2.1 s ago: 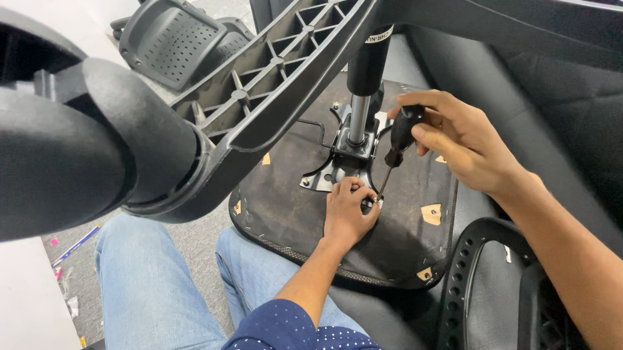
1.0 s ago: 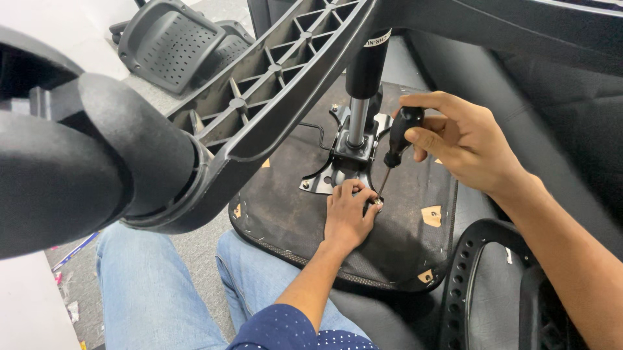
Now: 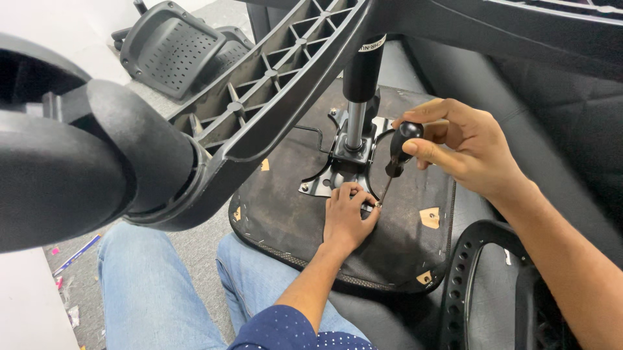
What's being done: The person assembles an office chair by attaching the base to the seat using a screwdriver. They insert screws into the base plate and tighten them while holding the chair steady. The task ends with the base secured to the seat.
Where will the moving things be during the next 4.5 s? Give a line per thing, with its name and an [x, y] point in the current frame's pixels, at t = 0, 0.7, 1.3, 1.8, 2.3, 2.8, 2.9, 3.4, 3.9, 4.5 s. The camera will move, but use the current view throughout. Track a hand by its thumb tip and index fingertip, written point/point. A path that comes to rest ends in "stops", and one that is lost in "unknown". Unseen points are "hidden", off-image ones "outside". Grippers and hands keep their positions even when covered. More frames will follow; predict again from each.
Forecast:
black-handled screwdriver: [399, 155] [407, 149] [409, 147] [407, 142] [405, 147] [404, 148] [404, 147] [410, 145] [402, 141] [404, 154]
right hand: [410, 145]/[408, 123] [427, 135]/[415, 114] [427, 134]/[416, 112] [422, 132]/[413, 108] [419, 132]/[423, 109] [423, 131]/[420, 114] [421, 129]/[424, 109] [430, 125]/[428, 107] [423, 123]/[415, 103] [422, 135]/[419, 116]

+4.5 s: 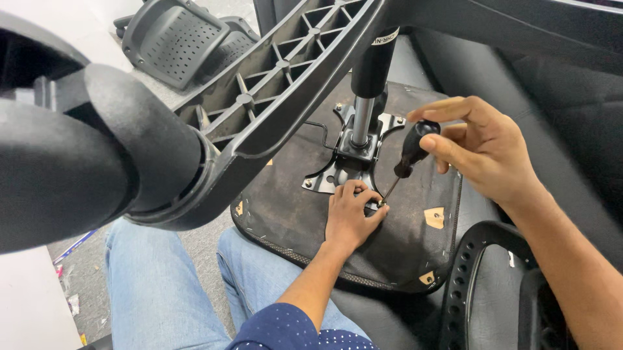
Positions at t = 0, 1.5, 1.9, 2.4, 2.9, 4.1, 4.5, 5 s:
right hand: [429, 137]/[427, 118] [432, 132]/[431, 109] [436, 130]/[425, 110] [440, 132]/[426, 114] [441, 132]/[424, 114] [438, 134]/[435, 110] [434, 136]/[425, 119] [441, 137]/[428, 121]

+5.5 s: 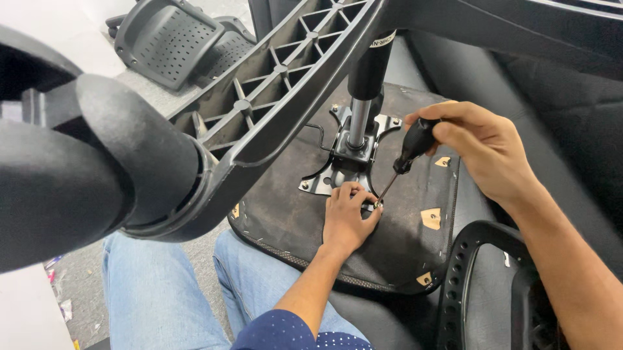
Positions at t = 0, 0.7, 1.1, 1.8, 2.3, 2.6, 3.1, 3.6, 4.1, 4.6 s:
right hand: [435, 132]/[422, 118] [439, 129]/[422, 119] [435, 132]/[427, 116] [428, 140]/[423, 117] [438, 128]/[421, 114] [428, 136]/[431, 117] [426, 134]/[420, 111] [439, 125]/[419, 113] [435, 131]/[422, 114] [431, 133]/[434, 115]

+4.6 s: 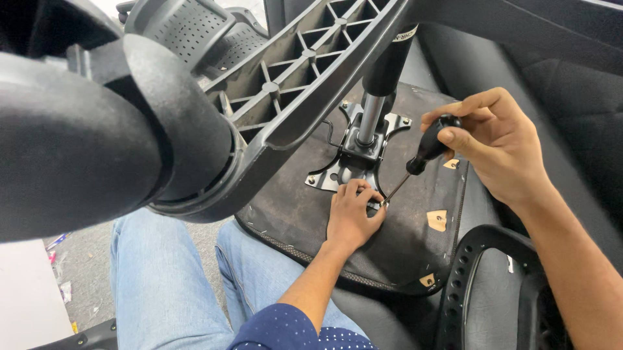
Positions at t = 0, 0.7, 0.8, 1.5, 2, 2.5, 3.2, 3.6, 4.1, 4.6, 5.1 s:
right hand: [445, 131]/[449, 114] [449, 127]/[444, 112] [455, 125]/[437, 113] [460, 131]/[440, 112] [449, 136]/[448, 108] [451, 139]/[451, 118] [447, 140]/[443, 114] [457, 131]/[442, 116] [461, 133]/[446, 119] [455, 133]/[441, 117] [448, 132]/[447, 111]

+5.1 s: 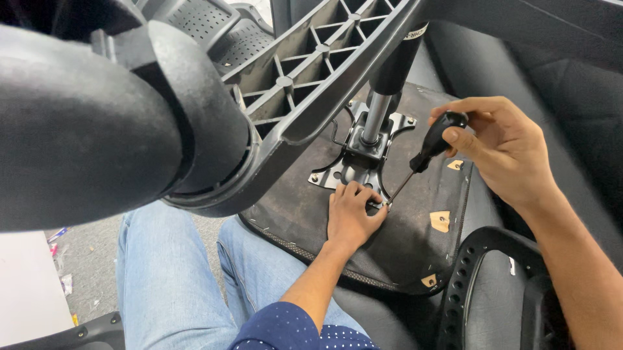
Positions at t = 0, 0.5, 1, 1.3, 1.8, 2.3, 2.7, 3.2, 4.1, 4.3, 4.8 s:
black-handled screwdriver: [429, 150] [428, 150] [427, 150] [433, 152] [433, 157] [430, 157] [435, 158] stops
right hand: [450, 132]/[448, 112] [453, 136]/[454, 110] [454, 134]/[453, 115] [465, 130]/[450, 118] [466, 141]/[455, 123] [467, 138]/[451, 122] [462, 140]/[462, 120] [458, 142]/[468, 126] [456, 146]/[446, 127] [463, 143]/[448, 127] [463, 147]/[452, 129]

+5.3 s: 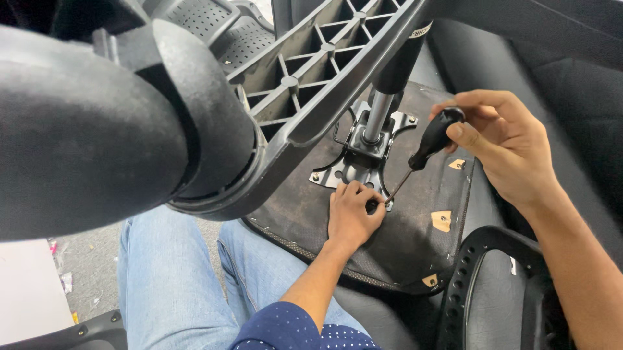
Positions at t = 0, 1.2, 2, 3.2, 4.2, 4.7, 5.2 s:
right hand: [454, 129]/[450, 109] [449, 130]/[450, 109] [446, 124]/[454, 108] [450, 123]/[441, 110] [437, 136]/[446, 116] [453, 135]/[450, 110] [457, 129]/[445, 108]

